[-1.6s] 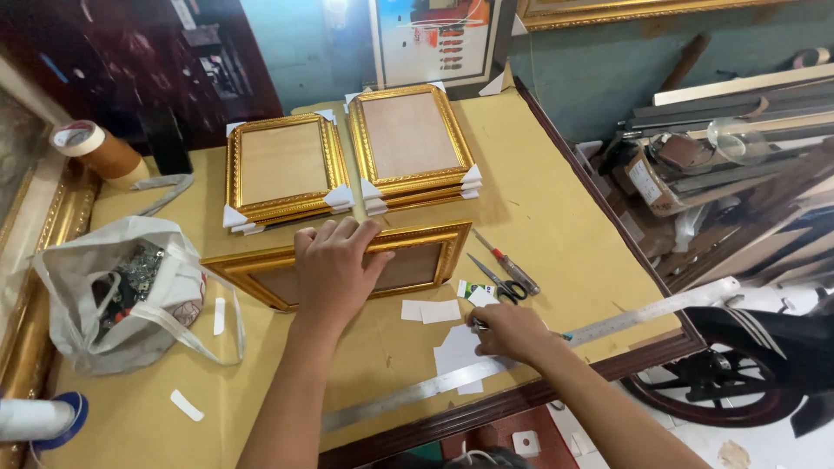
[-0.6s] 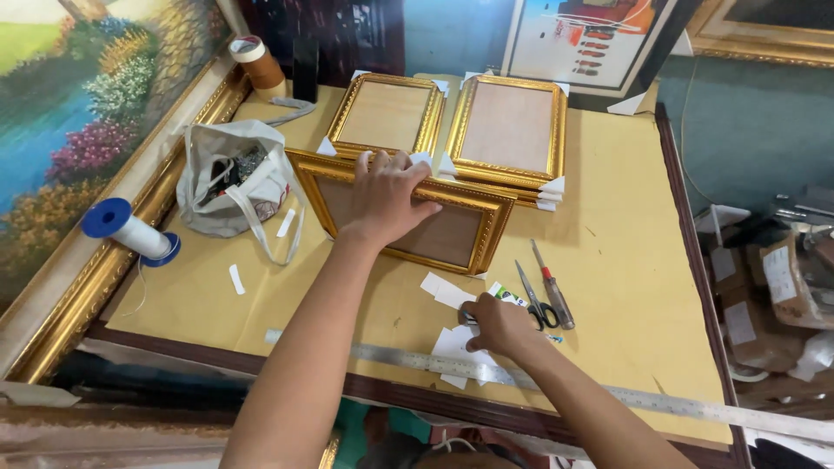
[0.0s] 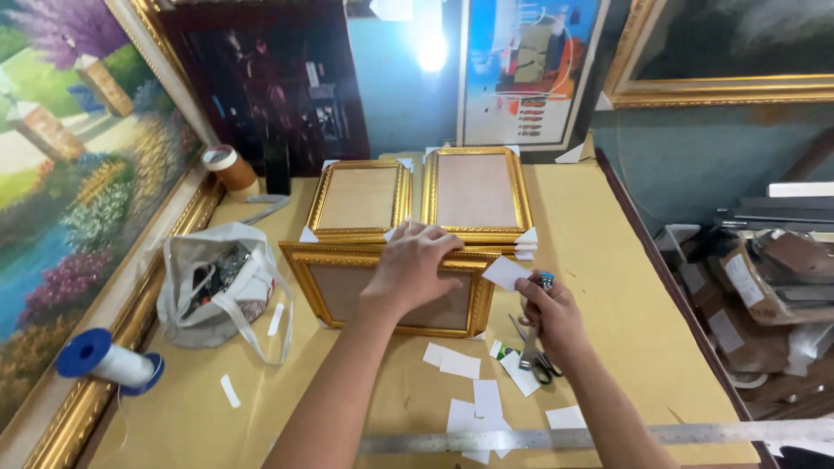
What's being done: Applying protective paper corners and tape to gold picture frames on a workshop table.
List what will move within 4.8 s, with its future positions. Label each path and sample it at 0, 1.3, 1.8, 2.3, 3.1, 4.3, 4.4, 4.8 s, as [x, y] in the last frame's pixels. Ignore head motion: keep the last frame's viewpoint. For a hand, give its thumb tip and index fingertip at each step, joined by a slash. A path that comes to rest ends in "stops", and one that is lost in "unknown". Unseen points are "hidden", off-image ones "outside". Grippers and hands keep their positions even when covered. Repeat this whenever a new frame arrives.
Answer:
gold picture frame: [391, 287] [388, 281] [384, 290] [377, 315] [379, 342] [385, 298] stops
small blue metal stapler: [536, 317] [506, 286] [529, 305] [517, 306] [504, 362] [519, 302] [514, 301] [513, 295]
white paper corner piece: [506, 274] [488, 250] [488, 268] [489, 329] [496, 370] [489, 294] stops
left hand: [462, 282]/[463, 247] [497, 255]/[479, 250] [493, 276]/[490, 266] [496, 325]/[488, 314] [501, 378]/[484, 359] [486, 284]/[480, 286] [486, 287]/[482, 283] [492, 288]/[486, 282]
right hand: [519, 283]/[523, 285] [501, 275]/[514, 248] [508, 287]/[516, 268] [512, 313]/[506, 310] [507, 375]/[496, 348] [504, 301]/[507, 288] [500, 296]/[497, 282] [491, 297]/[491, 282]

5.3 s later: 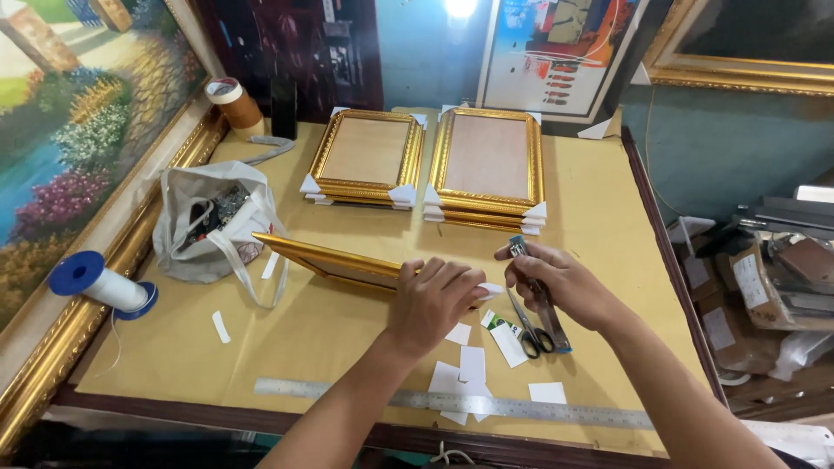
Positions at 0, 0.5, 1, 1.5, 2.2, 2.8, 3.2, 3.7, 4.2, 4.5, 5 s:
gold picture frame: [367, 268] [364, 289] [368, 294] [369, 283] [388, 241] [359, 259] [377, 258] [385, 247] [398, 254] [406, 253] [403, 244]
small blue metal stapler: [532, 280] [489, 298] [480, 313] [480, 296] [538, 252] [476, 353] [532, 329] [536, 230] [556, 227] [536, 240] [520, 229]
white paper corner piece: [489, 289] [484, 319] [484, 326] [475, 305] [513, 236] [287, 207] [295, 201] [292, 210] [305, 202] [307, 199] [308, 195]
white paper corner piece: hidden hidden hidden hidden hidden [460, 358] [506, 324] [491, 224] [497, 207] [501, 201] [496, 194]
left hand: [484, 291]/[486, 276] [480, 322]/[478, 307] [479, 331]/[472, 313] [478, 310]/[453, 303] [293, 200]/[304, 209] [459, 273]/[434, 230] [464, 256]/[446, 216] [458, 232]/[484, 198] [494, 215]/[478, 200] [501, 209]/[474, 201] [501, 204]/[483, 190]
right hand: [518, 256]/[497, 263] [484, 334]/[470, 285] [478, 332]/[464, 305] [471, 313]/[463, 291] [516, 239]/[525, 227] [448, 367]/[479, 352] [510, 326]/[518, 334] [501, 226]/[502, 212] [511, 210]/[537, 207] [508, 215]/[518, 210] [500, 213]/[530, 185]

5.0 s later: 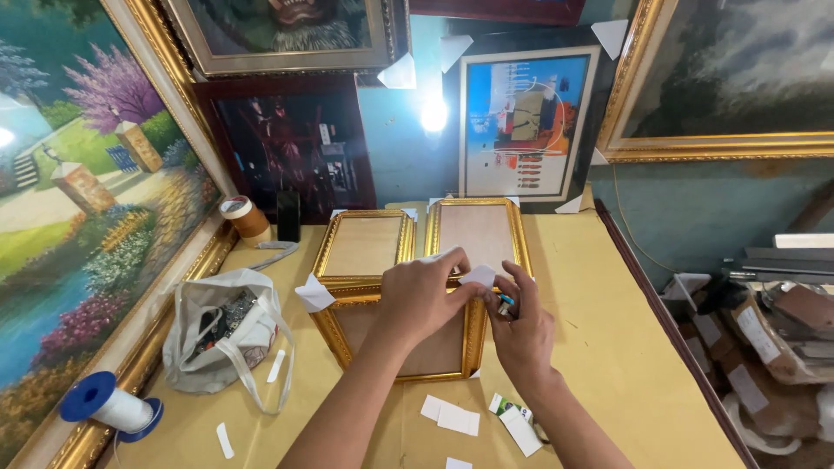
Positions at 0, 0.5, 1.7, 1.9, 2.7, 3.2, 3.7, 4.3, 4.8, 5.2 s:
gold picture frame: [400, 330] [406, 336] [419, 422] [419, 420] [414, 419] [413, 416] [401, 371] [402, 349] [397, 345] [381, 368]
small blue metal stapler: [506, 305] [534, 321] [521, 422] [521, 422] [522, 416] [516, 414] [543, 362] [516, 339] [506, 314] [508, 331]
white paper corner piece: [314, 294] [315, 317] outside outside [309, 468] [305, 457] [306, 374] [307, 332] [309, 313] [293, 355]
white paper corner piece: [478, 276] [490, 301] [528, 454] [528, 452] [527, 443] [524, 438] [498, 360] [484, 329] [482, 321] [481, 378]
left hand: [481, 286]/[465, 275] [488, 309]/[492, 292] [514, 450]/[513, 433] [519, 448]/[513, 430] [516, 441]/[506, 422] [508, 434]/[505, 421] [489, 364]/[485, 370] [485, 321]/[481, 314] [472, 317]/[475, 305] [472, 383]/[469, 365]
right hand: [486, 292]/[507, 265] [519, 308]/[508, 298] [521, 445]/[518, 414] [521, 443]/[517, 414] [522, 443]/[506, 402] [525, 444]/[508, 405] [515, 367]/[528, 348] [501, 331]/[490, 317] [485, 324]/[482, 305] [503, 328]/[507, 360]

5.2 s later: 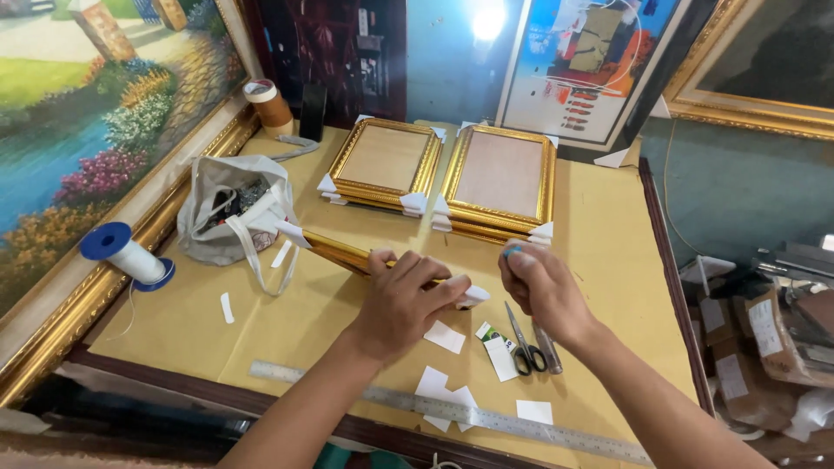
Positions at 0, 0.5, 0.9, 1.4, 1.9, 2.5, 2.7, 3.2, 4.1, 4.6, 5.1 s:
gold picture frame: [378, 264] [360, 286] [364, 286] [361, 283] [361, 277] [365, 267] [369, 260] [392, 229] [438, 220] [481, 192] [502, 173]
small blue metal stapler: [515, 258] [463, 306] [461, 311] [475, 291] [453, 294] [452, 286] [454, 281] [499, 234] [469, 290] [544, 231] [561, 198]
white paper corner piece: [292, 232] [273, 254] [274, 253] [275, 254] [276, 248] [284, 237] [289, 231] [329, 175] [419, 126] [450, 116] [466, 121]
white paper corner piece: [476, 294] [463, 323] [460, 322] [458, 315] [463, 313] [471, 310] [475, 303] [497, 247] [546, 163] [556, 133] [553, 136]
left hand: [465, 297]/[467, 281] [452, 330]/[444, 317] [450, 328]/[441, 315] [449, 325]/[438, 304] [446, 314]/[439, 300] [449, 301]/[442, 289] [449, 290]/[442, 278] [418, 214]/[415, 190] [356, 248]/[358, 225] [417, 209]/[412, 189] [454, 182]/[441, 188]
right hand: [510, 254]/[506, 286] [456, 333]/[447, 295] [456, 331]/[446, 298] [480, 293]/[462, 295] [450, 322]/[439, 285] [451, 307]/[439, 281] [455, 298]/[441, 276] [470, 231]/[477, 222] [456, 273]/[461, 274] [517, 225]/[538, 222] [543, 197]/[555, 208]

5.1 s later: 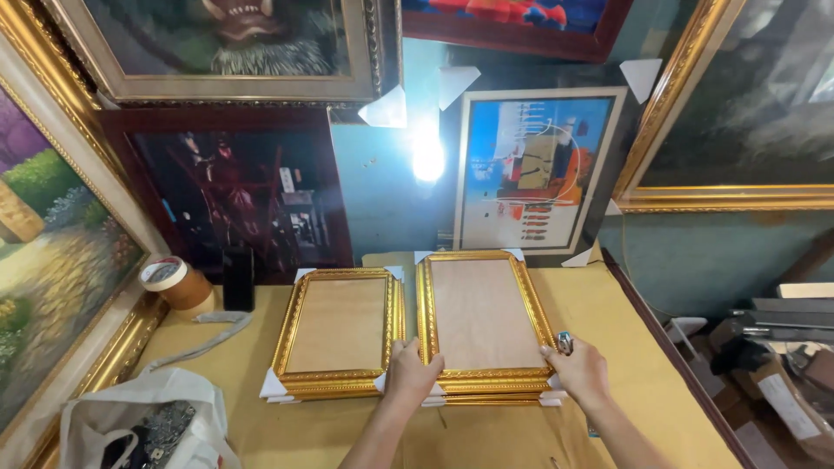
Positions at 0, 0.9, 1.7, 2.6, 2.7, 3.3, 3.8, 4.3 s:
small blue metal stapler: [566, 347] outside outside outside outside outside outside outside
screwdriver with red collar: outside outside outside outside outside outside outside [618, 462]
left hand: [437, 357]/[423, 367] outside outside outside outside outside outside outside
right hand: [543, 348]/[563, 362] outside outside outside outside outside outside outside

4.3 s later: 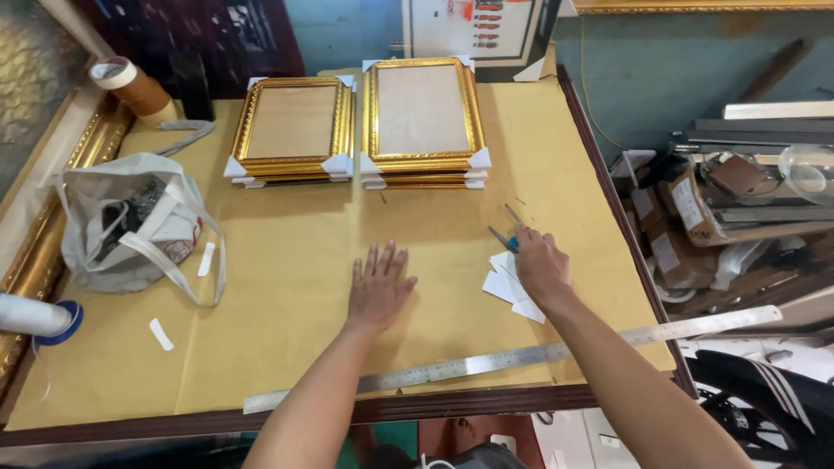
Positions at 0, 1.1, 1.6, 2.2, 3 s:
small blue metal stapler: [516, 245] [512, 261] stops
left hand: [414, 279]/[403, 251] [257, 273]/[248, 243] [257, 270]/[248, 242] [250, 269]/[243, 242] [256, 271]/[249, 244]
right hand: [524, 253]/[519, 230] [420, 259]/[423, 224] stops

